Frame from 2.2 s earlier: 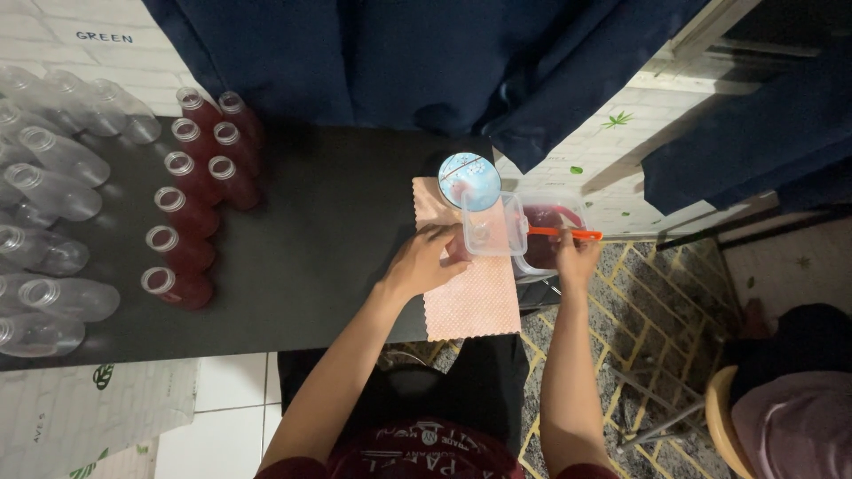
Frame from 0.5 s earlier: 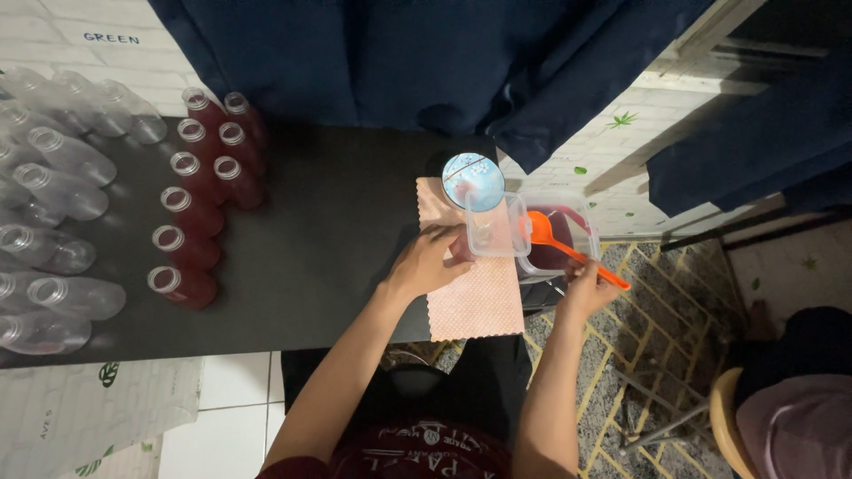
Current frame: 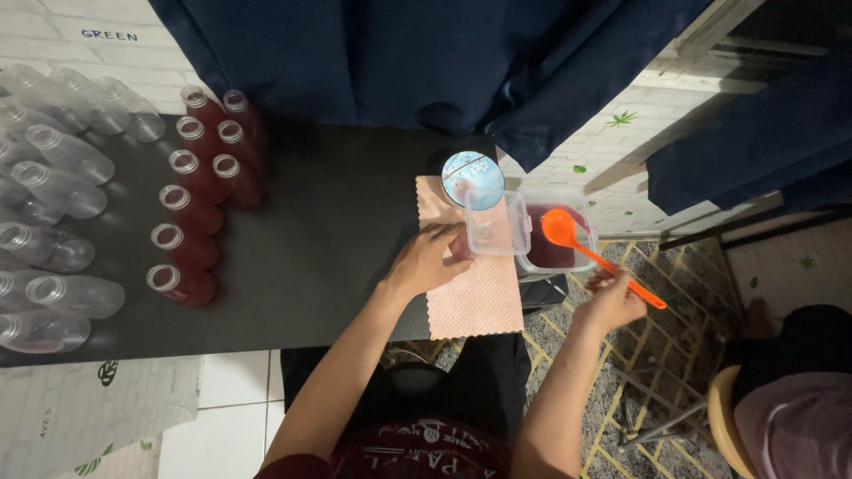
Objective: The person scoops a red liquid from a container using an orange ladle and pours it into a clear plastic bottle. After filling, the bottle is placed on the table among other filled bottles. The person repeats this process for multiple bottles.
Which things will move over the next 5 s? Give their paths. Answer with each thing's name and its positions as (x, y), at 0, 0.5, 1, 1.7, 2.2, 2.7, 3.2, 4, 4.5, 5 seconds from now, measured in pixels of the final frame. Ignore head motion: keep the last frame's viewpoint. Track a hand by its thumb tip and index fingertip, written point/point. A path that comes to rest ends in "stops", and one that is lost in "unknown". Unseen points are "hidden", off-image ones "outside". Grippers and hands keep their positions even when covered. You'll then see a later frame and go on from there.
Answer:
orange plastic ladle: (588, 254) (619, 238) (571, 245) (568, 240) (620, 232) (563, 225) (554, 232) (545, 233) (561, 233) (545, 233)
right hand: (617, 270)/(617, 274) (656, 255)/(646, 253) (612, 261)/(606, 261) (609, 268)/(601, 259) (652, 253)/(642, 252) (578, 231)/(574, 232) (545, 236)/(550, 241) (541, 233)/(544, 242) (555, 235)/(556, 241) (547, 232)/(547, 239)

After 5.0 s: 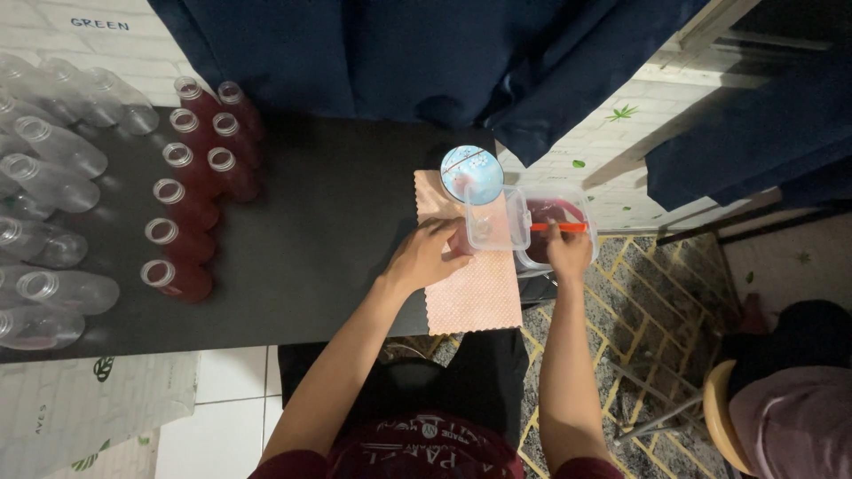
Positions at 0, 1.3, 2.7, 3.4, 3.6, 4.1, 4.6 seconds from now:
orange plastic ladle: (546, 228) (567, 239) (582, 234) (572, 235) (574, 234) (590, 226) (545, 226)
right hand: (547, 226)/(547, 233) (589, 249)/(584, 250) (622, 250)/(613, 248) (611, 264)/(607, 252) (613, 259)/(607, 250) (613, 230)/(604, 231) (549, 226)/(551, 229)

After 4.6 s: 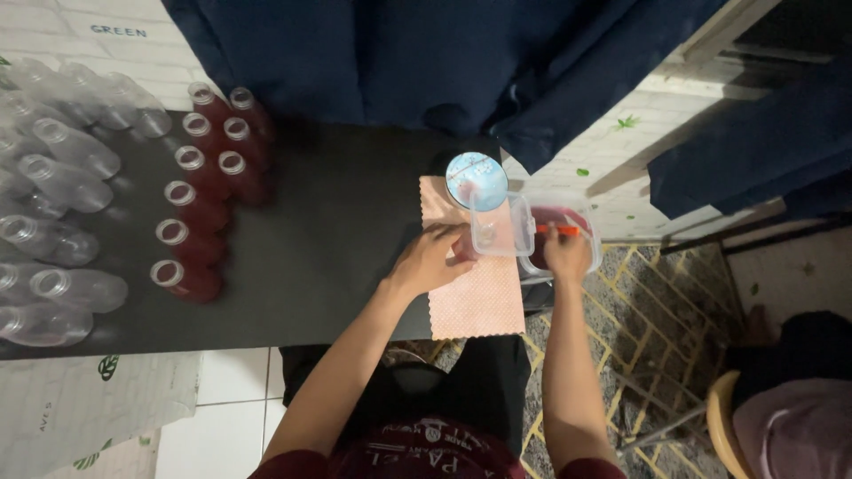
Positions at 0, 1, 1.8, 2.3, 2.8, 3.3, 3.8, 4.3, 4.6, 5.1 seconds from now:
orange plastic ladle: (549, 230) (546, 232) (561, 231) (571, 232) (577, 236) (591, 252) (628, 259) (620, 247) (576, 245) (572, 243)
right hand: (553, 230)/(555, 233) (542, 229)/(545, 239) (573, 227)/(563, 243) (589, 231)/(577, 238) (600, 244)/(590, 245) (616, 263)/(611, 267) (657, 274)/(651, 277) (658, 263)/(646, 261) (618, 258)/(606, 260) (612, 266)/(602, 257)

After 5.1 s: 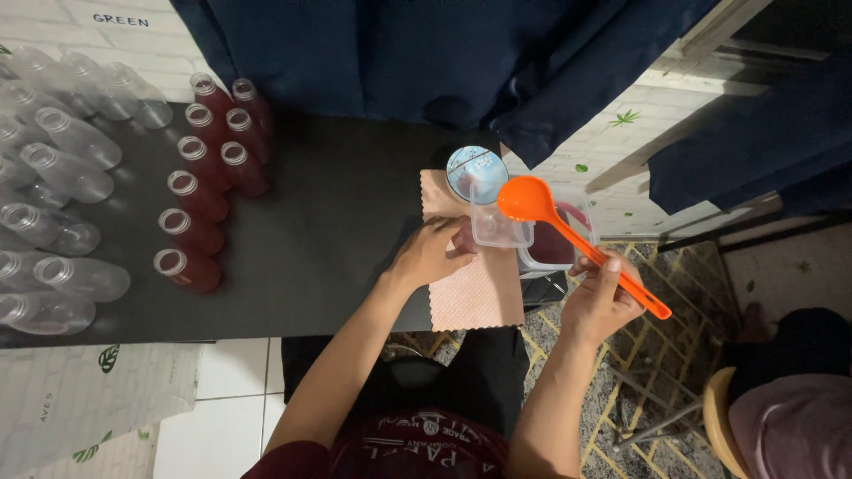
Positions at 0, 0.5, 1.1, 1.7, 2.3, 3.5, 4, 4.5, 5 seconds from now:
orange plastic ladle: (572, 237) (631, 220) (568, 217) (557, 218) (554, 217) (559, 218) (554, 211) (549, 216) (566, 216)
right hand: (613, 259)/(603, 251) (680, 249)/(656, 244) (588, 212)/(584, 215) (552, 225)/(556, 230) (542, 222)/(546, 231) (551, 214)/(556, 227) (544, 222)/(548, 231) (539, 219)/(546, 226) (561, 215)/(561, 222)

